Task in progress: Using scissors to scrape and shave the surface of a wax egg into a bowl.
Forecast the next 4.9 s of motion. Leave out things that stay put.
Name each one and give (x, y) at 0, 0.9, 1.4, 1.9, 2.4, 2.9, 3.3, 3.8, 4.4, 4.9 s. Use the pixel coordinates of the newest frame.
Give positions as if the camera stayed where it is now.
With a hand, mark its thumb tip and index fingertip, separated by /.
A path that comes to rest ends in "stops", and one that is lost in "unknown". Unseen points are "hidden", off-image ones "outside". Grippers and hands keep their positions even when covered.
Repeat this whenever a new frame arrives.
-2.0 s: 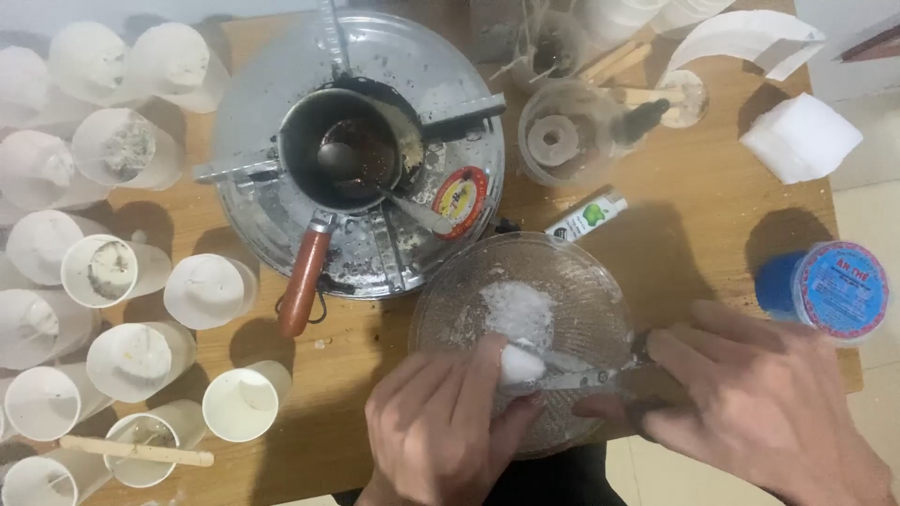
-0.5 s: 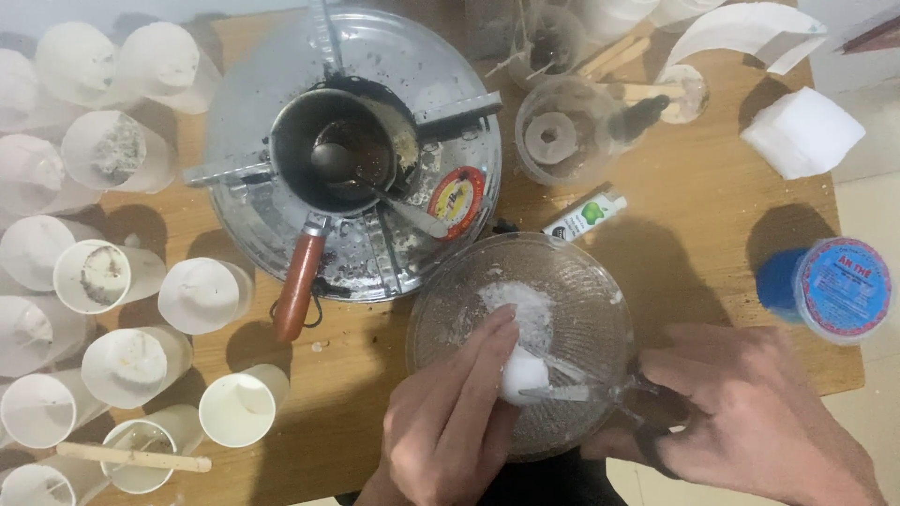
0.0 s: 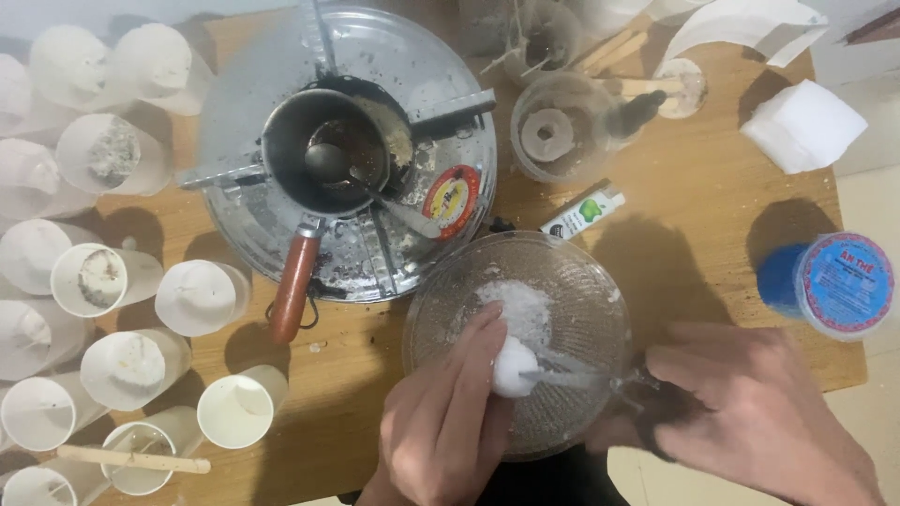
left hand: (520, 369)/(497, 330) (518, 394)/(503, 335) (518, 372)/(499, 335) (532, 381)/(499, 336) (539, 372)/(488, 349) (530, 367)/(480, 338) (539, 371)/(498, 342) (540, 375)/(496, 353) (540, 400)/(506, 360) (522, 366)/(491, 335)
right hand: (588, 429)/(682, 407) (586, 431)/(679, 410) (582, 439)/(657, 416) (580, 458)/(659, 417) (583, 443)/(676, 420) (639, 417)/(679, 415) (577, 450)/(665, 414) (579, 458)/(660, 412) (586, 448)/(676, 411) (598, 416)/(678, 419)

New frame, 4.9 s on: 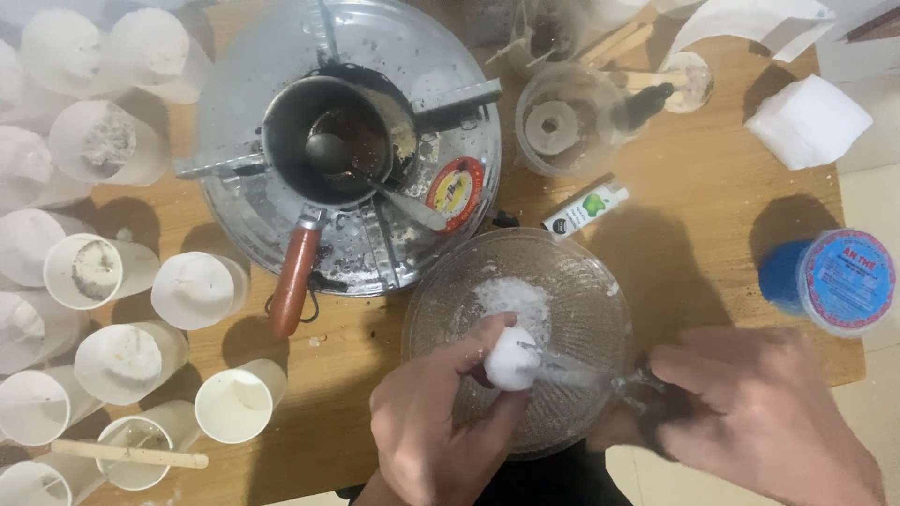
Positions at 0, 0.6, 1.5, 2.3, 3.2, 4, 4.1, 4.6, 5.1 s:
white wax egg: (512, 358) (504, 357) (515, 364) (514, 357) (523, 367) (540, 376) (535, 380) (535, 375) (514, 366)
metal scissors with black handles: (616, 382) (614, 376) (607, 385) (614, 373) (614, 379) (628, 383) (624, 390) (630, 367) (629, 365)
left hand: (526, 359)/(495, 328) (512, 362)/(484, 321) (515, 361)/(497, 327) (510, 356)/(498, 312) (503, 377)/(511, 325) (513, 378)/(532, 336) (504, 379)/(523, 335) (506, 386)/(530, 336) (504, 384)/(511, 335)
right hand: (601, 411)/(682, 414) (582, 424)/(677, 410) (575, 435)/(662, 406) (591, 396)/(694, 401) (650, 379)/(689, 391) (634, 408)/(694, 385) (617, 412)/(680, 378) (701, 372)/(696, 374) (686, 360)/(704, 376)

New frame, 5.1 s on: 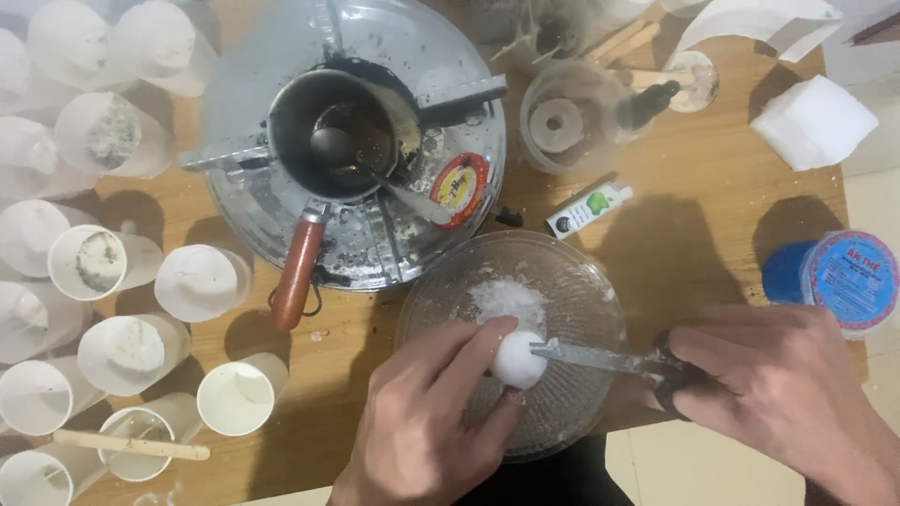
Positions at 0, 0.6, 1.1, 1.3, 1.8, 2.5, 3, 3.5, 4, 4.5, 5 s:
white wax egg: (519, 360) (524, 358) (511, 359) (511, 354) (506, 355) (528, 353) (517, 347) (508, 346) (518, 348) (517, 347) (508, 337)
metal scissors with black handles: (633, 363) (627, 367) (625, 370) (622, 377) (618, 373) (622, 365) (622, 358) (618, 360) stops
left hand: (509, 378)/(516, 329) (529, 387)/(510, 327) (515, 382)/(515, 323) (524, 360)/(505, 318) (526, 371)/(509, 313) (525, 369)/(518, 313) (534, 360)/(508, 309) (525, 362)/(501, 306) (523, 362)/(501, 306) (520, 358)/(497, 307) (511, 352)/(485, 300)
right hand: (691, 358)/(708, 374) (666, 362)/(693, 367) (691, 396)/(690, 373) (634, 377)/(692, 385) (576, 402)/(676, 371) (586, 385)/(676, 356) (657, 336)/(703, 371) (590, 365)/(696, 380) (565, 387)/(663, 359) (563, 379)/(680, 363) (588, 358)/(693, 375)

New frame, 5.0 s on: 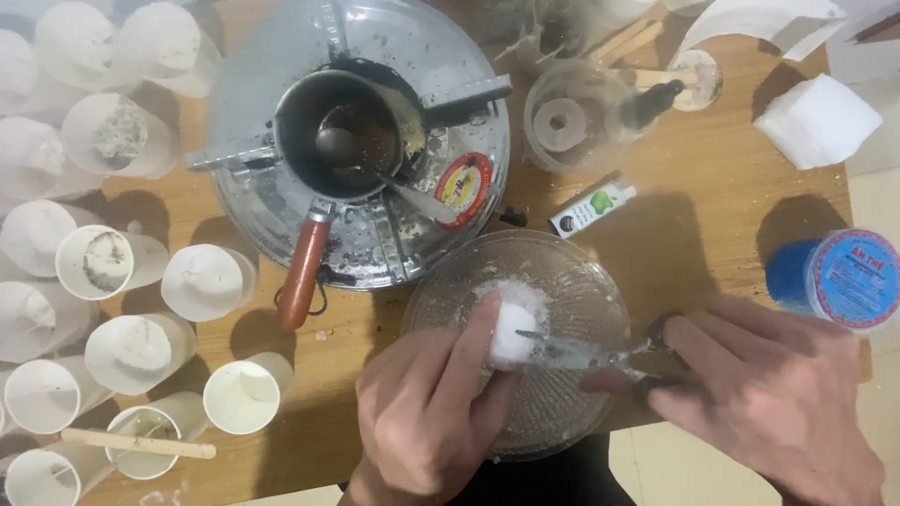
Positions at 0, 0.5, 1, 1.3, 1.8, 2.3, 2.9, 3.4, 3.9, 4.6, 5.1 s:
white wax egg: (512, 336) (523, 339) (516, 341) (521, 351) (515, 345) (522, 347) (513, 346) (520, 353) (519, 351) (532, 381) (541, 401)
metal scissors with black handles: (617, 358) (618, 357) (623, 361) (611, 363) (617, 361) (620, 368) (623, 364) (620, 363) (615, 361) (631, 378) (628, 370)
left hand: (515, 351)/(489, 300) (526, 358)/(507, 303) (499, 363)/(514, 302) (522, 350)/(515, 304) (525, 344)/(507, 306) (532, 349)/(510, 307) (506, 342)/(511, 307) (528, 355)/(523, 315) (530, 349)/(519, 313) (557, 424)/(555, 364) (548, 440)/(543, 407)
right hand: (591, 357)/(695, 373) (648, 334)/(691, 363) (584, 369)/(689, 371) (570, 389)/(657, 345) (661, 339)/(686, 367) (581, 378)/(688, 389) (586, 371)/(704, 382) (694, 332)/(705, 375) (600, 356)/(705, 379) (706, 332)/(714, 365) (694, 340)/(695, 330)

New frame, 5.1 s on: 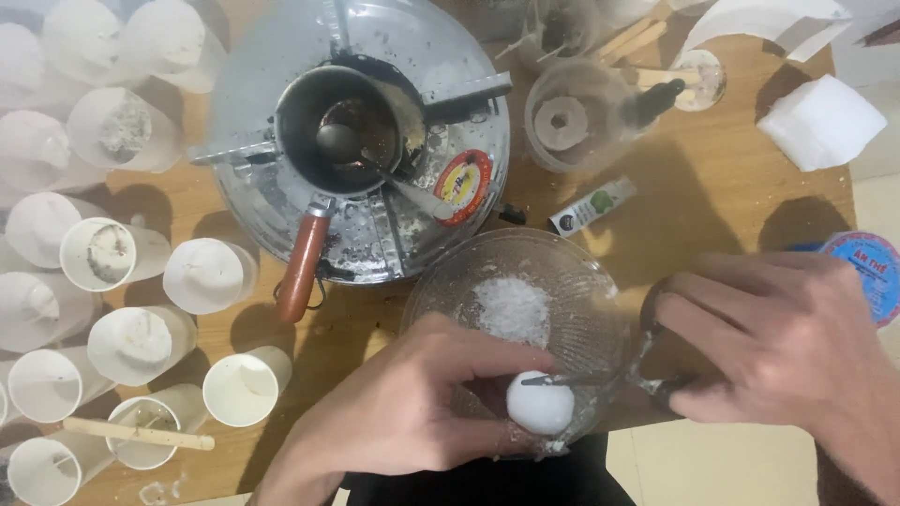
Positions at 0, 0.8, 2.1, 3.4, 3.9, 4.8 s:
white wax egg: (540, 403) (531, 381) (522, 352) (525, 345) (525, 358) (525, 364)
metal scissors with black handles: (629, 374) (626, 360) (620, 345) (619, 346) (613, 355) (609, 360)
left hand: (546, 443)/(542, 409) (541, 414)/(551, 375) (522, 391)/(569, 304) (502, 393)/(536, 281) (522, 399)/(539, 328) (503, 405)/(532, 327)
right hand: (695, 344)/(696, 334) (629, 339)/(702, 326) (689, 318)/(692, 311) (670, 327)/(697, 325) (679, 316)/(693, 344) (589, 369)/(683, 346)

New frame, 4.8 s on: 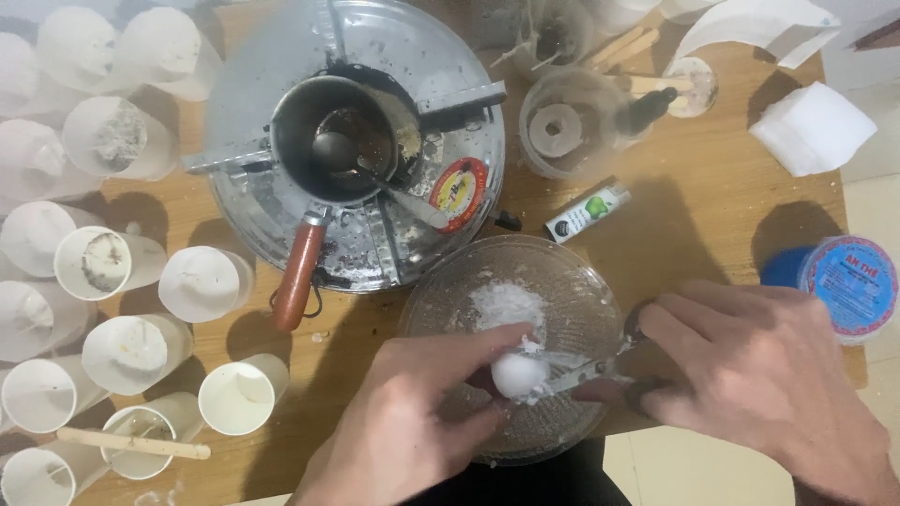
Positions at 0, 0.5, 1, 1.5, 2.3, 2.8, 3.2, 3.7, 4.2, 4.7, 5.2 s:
metal scissors with black handles: (603, 365) (606, 366) (608, 365) (607, 355) (612, 354) (620, 352) (623, 350) (620, 355) (612, 361) (607, 359) (604, 364)
left hand: (498, 412)/(526, 334) (490, 410)/(515, 331) (506, 404)/(519, 331) (509, 401)/(518, 326) (513, 408)/(530, 325) (526, 403)/(544, 324) (532, 392)/(529, 319) (517, 382)/(524, 319) (514, 378)/(522, 318) (529, 390)/(523, 317) (537, 396)/(540, 324)
right hand: (583, 375)/(676, 351) (658, 347)/(685, 361) (673, 339)/(706, 374) (644, 334)/(702, 360) (618, 353)/(674, 328) (685, 335)/(683, 320) (621, 331)/(701, 335) (619, 349)/(699, 353) (602, 363)/(700, 367) (577, 379)/(682, 349) (590, 381)/(677, 356)

